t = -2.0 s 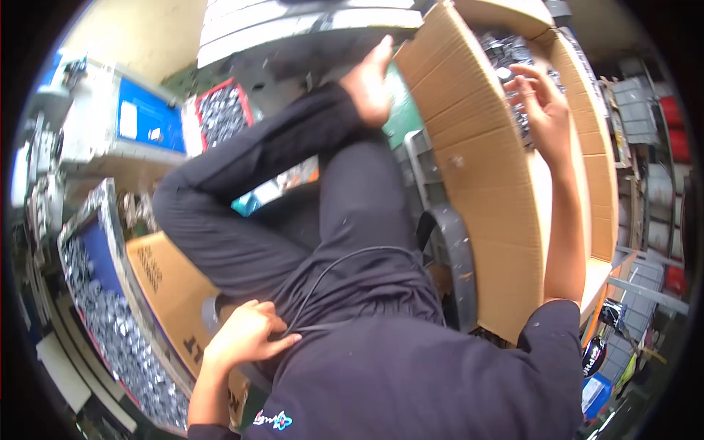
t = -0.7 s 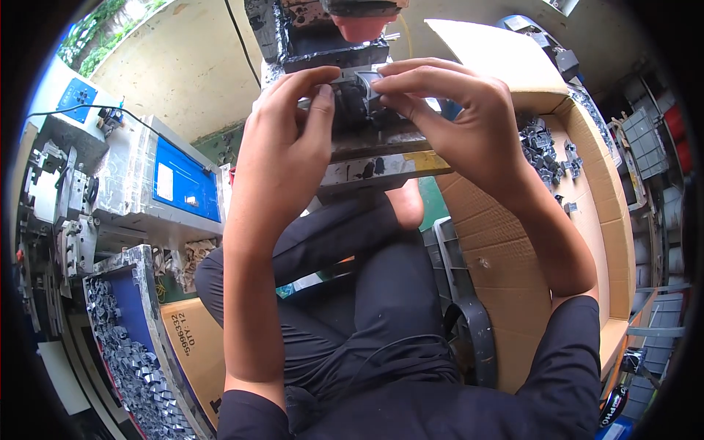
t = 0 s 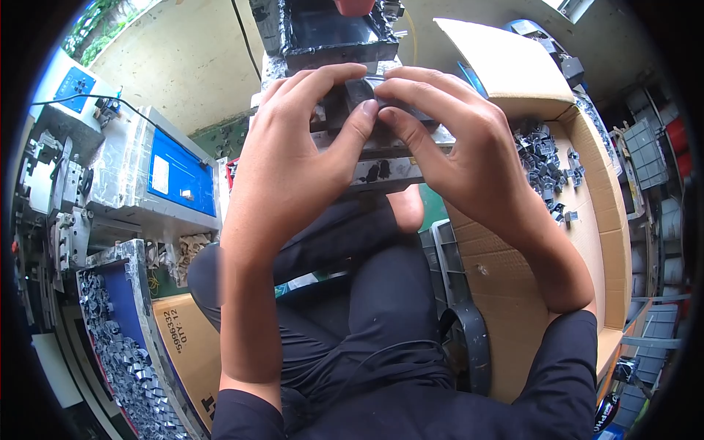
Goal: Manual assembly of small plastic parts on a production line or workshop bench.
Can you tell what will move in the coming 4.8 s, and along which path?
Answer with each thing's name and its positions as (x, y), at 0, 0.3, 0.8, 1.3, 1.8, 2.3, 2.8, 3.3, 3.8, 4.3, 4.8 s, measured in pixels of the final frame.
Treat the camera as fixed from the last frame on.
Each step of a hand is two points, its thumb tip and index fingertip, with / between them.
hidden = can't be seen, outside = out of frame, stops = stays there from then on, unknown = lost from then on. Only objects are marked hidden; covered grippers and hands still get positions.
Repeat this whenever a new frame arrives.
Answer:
left hand: (362, 107)/(359, 72) (371, 109)/(359, 76) (368, 112)/(355, 76) (366, 115)/(355, 78) (368, 113)/(354, 76) (369, 110)/(346, 75) (370, 111)/(343, 73) stops
right hand: (397, 115)/(388, 91) (411, 129)/(401, 94) (405, 162)/(395, 109) (401, 172)/(397, 111) (398, 170)/(394, 111) (398, 171)/(396, 112) (399, 173)/(395, 111) (398, 174)/(396, 112) (393, 182)/(397, 112) (398, 179)/(406, 120) (392, 184)/(398, 116)

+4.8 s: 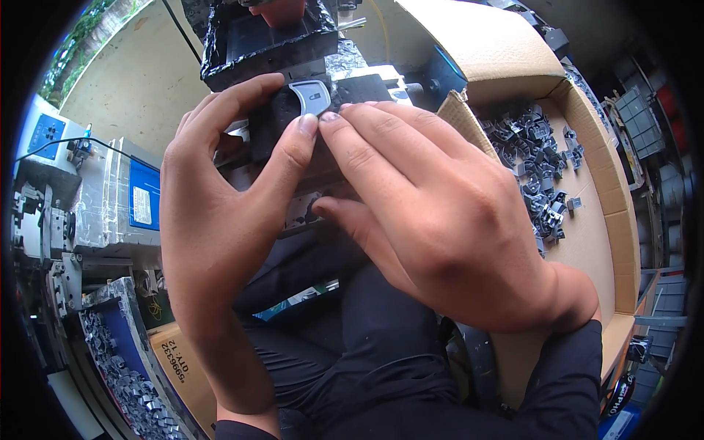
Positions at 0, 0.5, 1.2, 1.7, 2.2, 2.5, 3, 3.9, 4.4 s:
small grey plastic button cap: (311, 97) (312, 96) (314, 96) (315, 96) (318, 100) (319, 103) (314, 97) (313, 299) (316, 367)
left hand: (297, 126)/(274, 81) (297, 125)/(275, 81) (301, 124)/(276, 81) (302, 124)/(277, 81) (305, 124)/(280, 88) (301, 123)/(280, 89) (303, 122)/(275, 81) (301, 342)/(299, 247) (282, 400)/(317, 330)
right hand: (350, 210)/(342, 126) (354, 207)/(341, 125) (358, 211)/(338, 126) (358, 210)/(338, 125) (361, 210)/(340, 121) (361, 209)/(340, 122) (360, 210)/(337, 123) (337, 305)/(340, 257) (332, 372)/(335, 338)

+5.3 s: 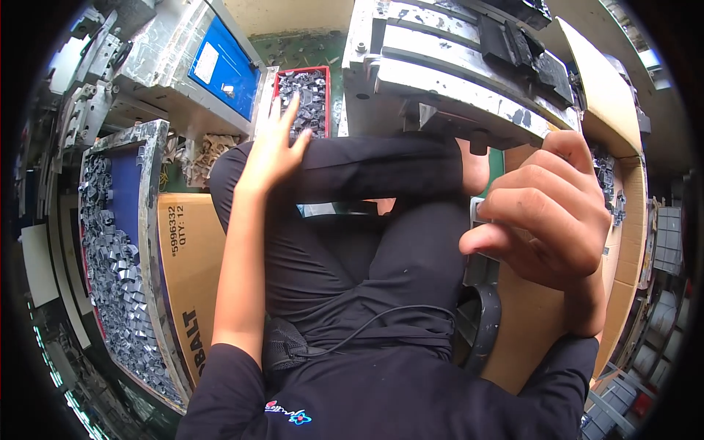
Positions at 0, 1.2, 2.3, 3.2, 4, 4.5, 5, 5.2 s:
small grey plastic button cap: hidden hidden (595, 129) (529, 44) (531, 47) stops
left hand: (305, 117)/(298, 92) (297, 133)/(298, 137) (250, 58)/(295, 40) (499, 23)/(497, 18) (522, 54)/(514, 25) (516, 57)/(510, 28) stops
right hand: (450, 258)/(493, 207) (600, 193)/(603, 184) (604, 155)/(610, 130) (551, 76)/(541, 43) (563, 101)/(546, 61) (543, 143)/(551, 121) (533, 149)/(539, 119) (531, 150)/(537, 119)

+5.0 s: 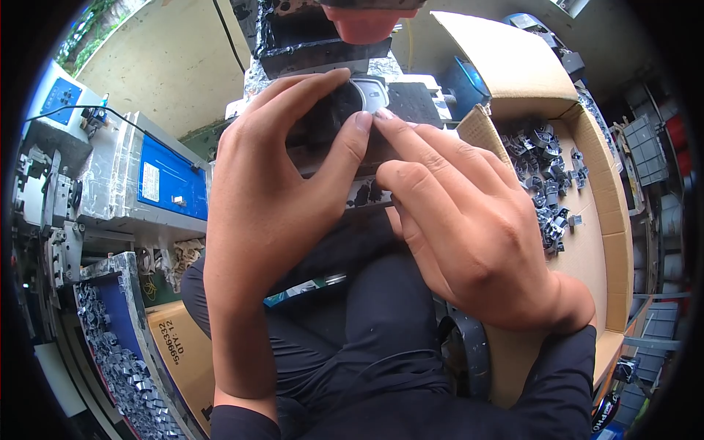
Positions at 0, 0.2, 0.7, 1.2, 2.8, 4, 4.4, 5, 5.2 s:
left hand: (355, 119)/(344, 78) (355, 119)/(342, 78) (350, 117)/(336, 84) (350, 116)/(327, 79) (395, 102)/(367, 89) (405, 98)/(379, 78) (401, 100)/(371, 78) (353, 112)/(323, 74) (349, 113)/(330, 80)

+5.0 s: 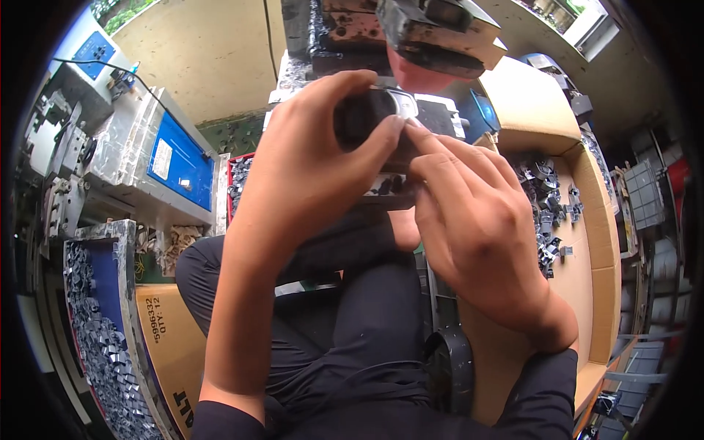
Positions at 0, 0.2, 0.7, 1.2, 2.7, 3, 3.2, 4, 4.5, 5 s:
small grey plastic button cap: (403, 106) (403, 112) (402, 108) (400, 104) (337, 355) (339, 348) (301, 331) (125, 256) (127, 256) hidden
left hand: (384, 119)/(362, 82) (381, 119)/(367, 89) (383, 120)/(365, 94) (392, 130)/(372, 86) (320, 377)/(344, 327) (324, 367)/(340, 321) (296, 354)/(290, 294) (127, 264)/(121, 257) (124, 262)/(120, 257) (113, 235)/(101, 221)
right hand: (434, 188)/(424, 170) (432, 189)/(424, 167) (426, 192)/(421, 164) (435, 148)/(438, 124) (351, 368)/(362, 328) (348, 359)/(356, 324) (395, 306)/(400, 266) (538, 214)/(536, 202) (522, 195)/(519, 181) unknown

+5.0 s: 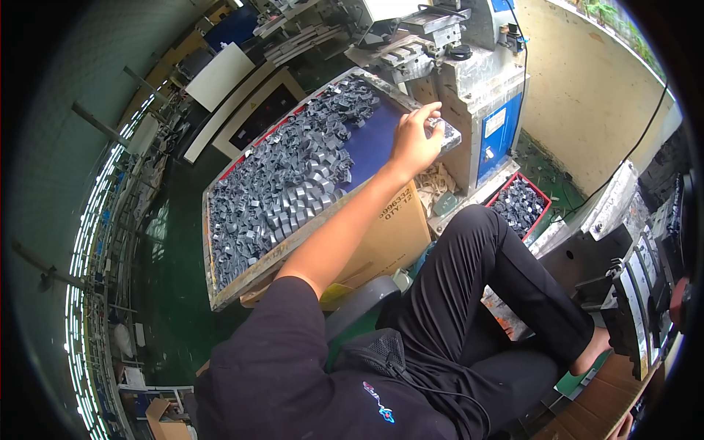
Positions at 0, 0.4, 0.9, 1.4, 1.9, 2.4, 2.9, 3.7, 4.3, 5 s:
left hand: (441, 127)/(439, 107) (574, 195)/(585, 167) (661, 282)/(673, 267) (654, 286)/(660, 271) (654, 304)/(665, 276) stops

